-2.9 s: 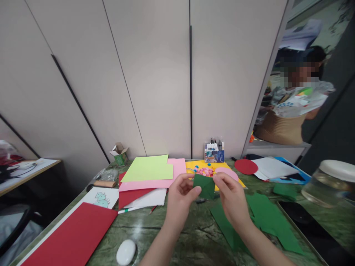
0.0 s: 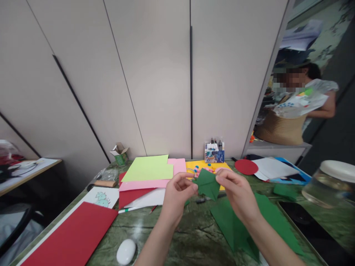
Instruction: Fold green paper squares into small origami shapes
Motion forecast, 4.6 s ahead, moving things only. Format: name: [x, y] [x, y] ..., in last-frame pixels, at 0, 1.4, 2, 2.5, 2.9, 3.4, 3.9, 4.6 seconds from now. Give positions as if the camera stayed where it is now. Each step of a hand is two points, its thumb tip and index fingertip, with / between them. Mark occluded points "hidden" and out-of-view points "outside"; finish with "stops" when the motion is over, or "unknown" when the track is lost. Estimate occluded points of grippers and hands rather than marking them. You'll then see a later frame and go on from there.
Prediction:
small folded green paper: [207, 184] [199, 187] [203, 184] [196, 187] [197, 187] [202, 186] [197, 188] [193, 195]
left hand: [198, 185]/[195, 177] [199, 187]/[194, 174] [195, 186]/[196, 175] [199, 187]/[198, 186] [202, 191]/[202, 188] [198, 189]/[200, 178] [202, 190]/[198, 184] [193, 180]/[190, 189]
right hand: [216, 177]/[222, 188] [205, 184]/[210, 190] [210, 178]/[214, 184] [204, 184]/[205, 189] [203, 183]/[207, 191] [207, 178]/[210, 186] [203, 182]/[206, 192] [202, 208]/[198, 200]

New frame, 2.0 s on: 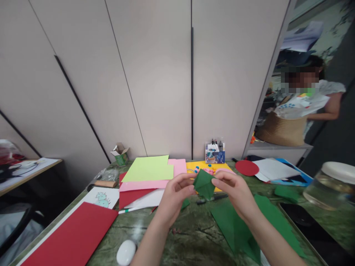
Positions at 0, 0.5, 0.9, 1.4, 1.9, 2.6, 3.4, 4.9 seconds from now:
small folded green paper: [204, 185] [197, 188] [198, 187] [203, 187] [198, 189] [194, 196] [196, 198] [202, 192]
left hand: [196, 187]/[198, 176] [201, 188]/[199, 187] [204, 192]/[203, 189] [199, 190]/[201, 178] [203, 191]/[199, 185] [194, 181]/[192, 190] [195, 182]/[194, 192] [208, 193]/[208, 188]
right hand: [211, 179]/[215, 185] [205, 185]/[207, 190] [204, 184]/[208, 192] [209, 179]/[211, 187] [205, 183]/[207, 193] [203, 210]/[199, 201] [203, 211]/[201, 205] [203, 186]/[206, 189]

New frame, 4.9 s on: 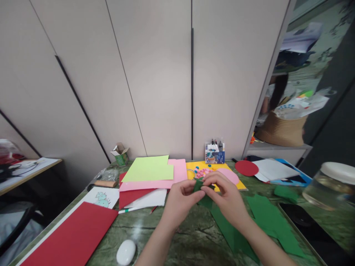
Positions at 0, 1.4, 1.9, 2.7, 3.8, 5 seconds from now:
small folded green paper: [202, 192] [209, 185] [209, 184] [207, 187] stops
left hand: [208, 193]/[207, 188] [199, 184]/[201, 179] [203, 189]/[201, 181] [198, 183]/[200, 179] [200, 194]/[201, 184] [205, 197]/[200, 178]
right hand: [203, 186]/[206, 188] [206, 180]/[206, 179] [206, 179]/[206, 179] [205, 180]/[205, 181] [205, 179]/[204, 179] [204, 181]/[205, 185]

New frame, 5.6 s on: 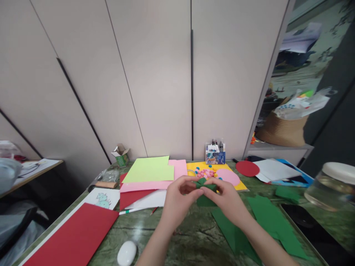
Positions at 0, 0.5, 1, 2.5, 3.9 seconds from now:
left hand: [203, 190]/[200, 181] [198, 187]/[196, 183] [199, 188]/[197, 185] [201, 189]/[198, 187] [200, 190]/[197, 190]
right hand: [202, 187]/[201, 189] [206, 182]/[211, 189] [206, 183]/[210, 191] [211, 179]/[211, 188] [210, 178]/[215, 190]

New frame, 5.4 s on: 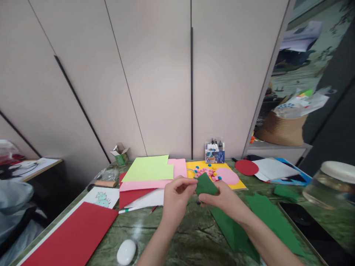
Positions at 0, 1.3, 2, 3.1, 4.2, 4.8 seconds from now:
small folded green paper: [206, 185] [205, 185] [206, 185] [204, 181] [200, 177] [205, 180]
left hand: [196, 184]/[199, 183] [200, 192]/[201, 180] [200, 190]/[201, 180] [198, 189]/[199, 176] [199, 189]/[194, 169] [201, 197]/[202, 171]
right hand: [199, 195]/[201, 200] [202, 187]/[201, 189] [203, 186]/[202, 192] [200, 191]/[197, 191] [203, 187]/[199, 192] [205, 182]/[202, 184]

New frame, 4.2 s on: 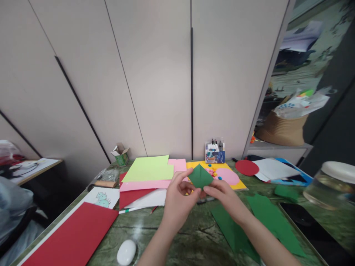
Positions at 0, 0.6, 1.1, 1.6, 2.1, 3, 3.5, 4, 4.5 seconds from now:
small folded green paper: [200, 177] [205, 180] [205, 181] [210, 185] [210, 185] [209, 188] [209, 189] [211, 184] [212, 183]
left hand: [199, 189]/[194, 169] [201, 198]/[202, 171] [203, 196]/[202, 172] [205, 199]/[209, 177] [207, 199]/[211, 192] [204, 197]/[211, 193] [205, 200]/[210, 187] [202, 193]/[203, 183] [204, 192]/[202, 179]
right hand: [204, 188]/[199, 193] [205, 182]/[202, 184] [204, 184]/[203, 188] [207, 183]/[203, 182] [211, 181]/[211, 186] [212, 183]/[221, 191] [214, 177]/[217, 185] [221, 173]/[220, 181] [222, 172]/[222, 181]

